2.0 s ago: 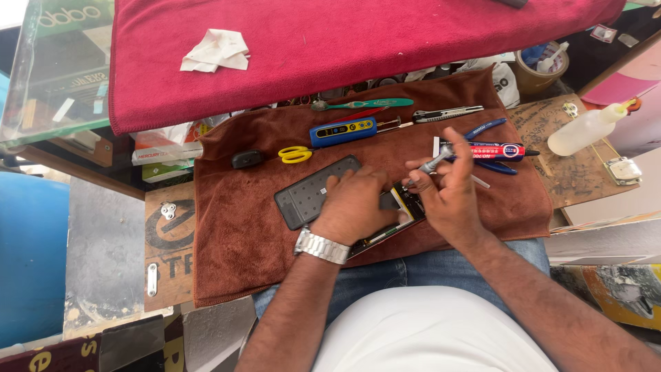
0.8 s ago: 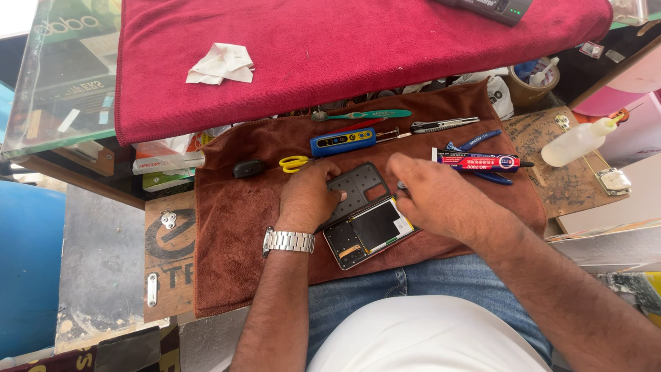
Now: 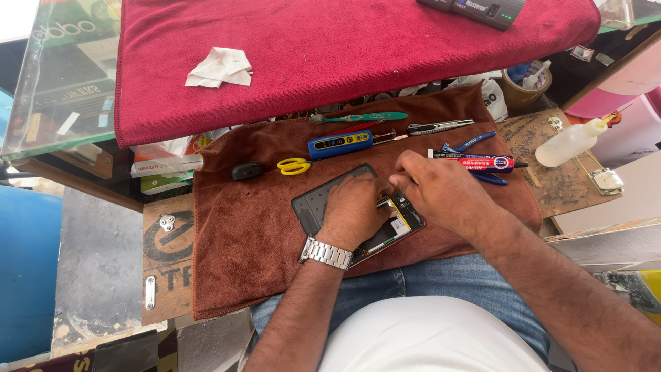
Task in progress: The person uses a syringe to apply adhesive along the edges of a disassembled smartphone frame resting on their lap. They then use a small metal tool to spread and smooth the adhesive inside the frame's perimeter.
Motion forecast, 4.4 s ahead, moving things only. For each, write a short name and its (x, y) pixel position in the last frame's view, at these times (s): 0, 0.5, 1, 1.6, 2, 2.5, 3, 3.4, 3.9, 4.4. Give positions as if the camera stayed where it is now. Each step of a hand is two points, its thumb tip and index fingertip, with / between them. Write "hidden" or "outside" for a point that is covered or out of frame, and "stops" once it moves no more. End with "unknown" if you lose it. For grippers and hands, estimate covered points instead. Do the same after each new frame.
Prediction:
gray precision screwdriver: (400, 188) (402, 190) (409, 186) (422, 179) (425, 178) (420, 178) (410, 175) (414, 171) (410, 179) (415, 173)
left hand: (391, 214)/(388, 194) (396, 215)/(390, 193) (396, 216)/(386, 196) (402, 212)/(398, 197) (400, 208)/(395, 205) (405, 213)/(393, 205) (404, 208)/(390, 198) (404, 208)/(389, 198) (398, 205)/(392, 204) (400, 208)/(393, 204)
right hand: (397, 181)/(406, 178) (409, 192)/(401, 170) (407, 189)/(406, 174) (413, 182)/(423, 173) (417, 181)/(425, 174) (412, 186)/(417, 176) (403, 181)/(399, 163) (402, 178)/(411, 163) (413, 185)/(411, 165) (408, 180)/(413, 165)

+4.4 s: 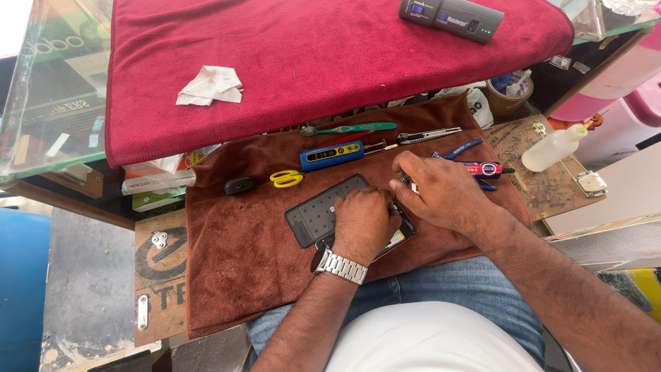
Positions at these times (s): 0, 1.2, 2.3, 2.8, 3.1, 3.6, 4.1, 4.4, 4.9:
gray precision screwdriver: (404, 181) (427, 184) (418, 193) (406, 195) (402, 196) (411, 194) (418, 195) (428, 190) (416, 193)
left hand: (391, 215)/(384, 211) (395, 221)/(379, 208) (343, 207)/(334, 207) (362, 211)/(356, 201) (384, 226)/(389, 211) (389, 217)/(387, 213) (392, 226)/(392, 212) (380, 209)/(379, 207) (387, 215)/(385, 213)
right hand: (397, 187)/(401, 173) (419, 187)/(425, 176) (410, 196)/(413, 186) (406, 206)/(403, 188) (401, 207)/(399, 185) (398, 199)/(405, 193) (414, 190)/(421, 187) (420, 186)/(429, 184) (406, 194)/(419, 192)

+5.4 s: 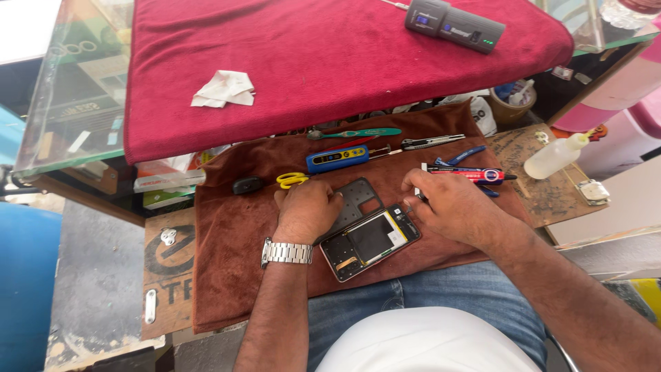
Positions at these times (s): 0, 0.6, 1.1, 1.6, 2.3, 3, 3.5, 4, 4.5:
gray precision screwdriver: (415, 197) (414, 198) (413, 202) (405, 203) (413, 191) (410, 197) (450, 187) (437, 191) (428, 190)
left hand: (339, 198)/(330, 204) (335, 196)/(327, 208) (377, 208)/(371, 202) (396, 230)/(398, 212) (406, 221)/(402, 204) (400, 219)/(395, 215) (399, 211)/(394, 212) (397, 216)/(391, 208) (394, 211)/(388, 205)
right hand: (406, 201)/(407, 190) (410, 194)/(416, 181) (410, 213)/(404, 184) (402, 202)/(405, 190) (417, 197)/(409, 181) (405, 203)/(409, 191) (443, 194)/(445, 176) (426, 203)/(432, 166) (418, 200)/(428, 165)

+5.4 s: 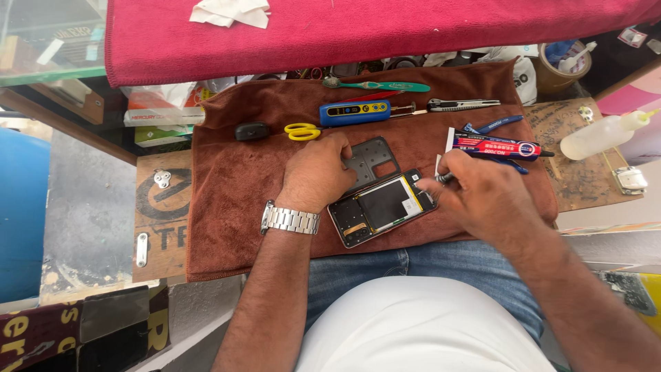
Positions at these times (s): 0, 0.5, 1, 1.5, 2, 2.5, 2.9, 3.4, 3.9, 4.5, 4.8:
gray precision screwdriver: (442, 180) (431, 179) (435, 180) (439, 179) (438, 179) (464, 174) (462, 174) (449, 176) stops
left hand: (348, 177)/(344, 159) (380, 171)/(366, 162) (406, 177)/(405, 180) (408, 190)/(415, 184) (409, 195)/(418, 184) (383, 177)/(379, 172) (353, 171)/(344, 167) (354, 159)/(345, 162) (412, 190)/(413, 174) (431, 213)/(432, 184) (430, 213)/(433, 184)
right hand: (426, 188)/(451, 182) (432, 194)/(430, 157) (441, 189)/(433, 168) (432, 187)/(441, 169) (454, 197)/(447, 172) (457, 182)/(462, 168) (457, 184)/(461, 170) (441, 184)/(446, 168) (444, 182)/(452, 166) (453, 186)/(453, 165) (462, 190)/(452, 165)

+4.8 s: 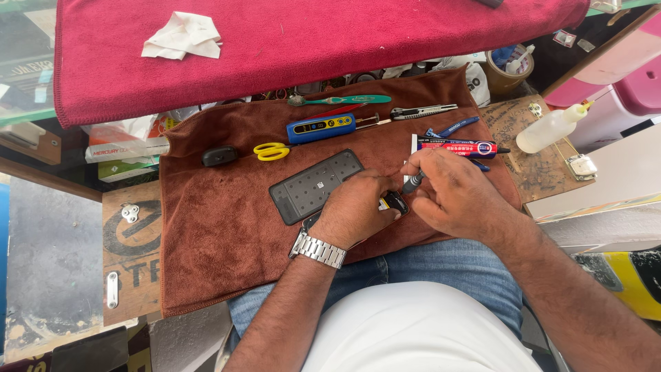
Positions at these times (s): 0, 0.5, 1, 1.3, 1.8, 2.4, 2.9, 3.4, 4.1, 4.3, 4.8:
gray precision screwdriver: (413, 183) (426, 178) (430, 188) (430, 190) (423, 194) (422, 198) (422, 200) (442, 173) (430, 170) (417, 181) (431, 178)
left hand: (399, 220)/(399, 191) (388, 203)/(384, 198) (326, 189)/(318, 185) (327, 193)/(318, 185) (399, 225)/(403, 196) (400, 227)/(407, 197) (401, 228)/(406, 198) (382, 199)/(378, 193) (339, 191)/(330, 180) (334, 197)/(320, 181) (324, 192)/(304, 160)
right hand: (424, 195)/(412, 172) (427, 190)/(429, 170) (429, 199)/(428, 185) (423, 198)/(428, 185) (415, 202)/(428, 193) (426, 211)/(427, 190) (443, 211)/(421, 187) (457, 189)/(448, 163) (426, 181)/(417, 172) (418, 195)/(407, 176) (404, 237)/(380, 170)

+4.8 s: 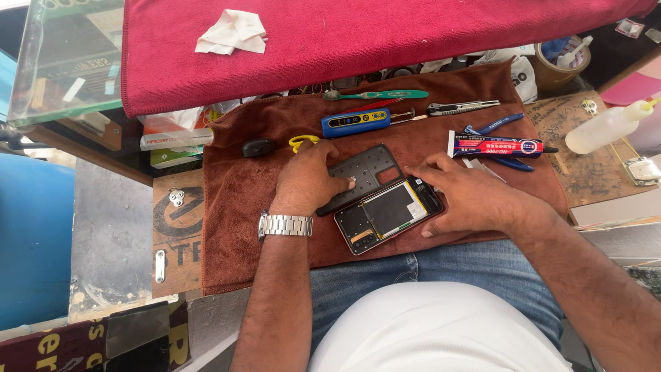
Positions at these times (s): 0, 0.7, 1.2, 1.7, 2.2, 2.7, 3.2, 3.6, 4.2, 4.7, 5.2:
gray precision screwdriver: (462, 178) (489, 173) (438, 171) (432, 170) (419, 182) (420, 179) (420, 180) (420, 186) (442, 190) (428, 192) (411, 201)
opened smartphone body: (389, 214) (431, 208) stops
left hand: (350, 188)/(333, 156) (370, 204)/(364, 165) (398, 257)/(399, 191) (388, 209)/(385, 175) (368, 211)/(360, 156) (370, 202)/(356, 147) (390, 200)/(393, 179) (397, 213)/(401, 187) (350, 186)/(342, 182) (367, 194)/(357, 183) (395, 219)/(400, 201)
right hand: (430, 237)/(408, 168) (476, 151)/(467, 160) (424, 173)/(434, 163) (418, 173)/(425, 166) (412, 189)/(411, 166) (431, 190)/(422, 164) (418, 191)/(420, 168) (440, 205)/(418, 177) (437, 202)/(438, 189) (419, 202)/(426, 187) (414, 212)/(410, 186)

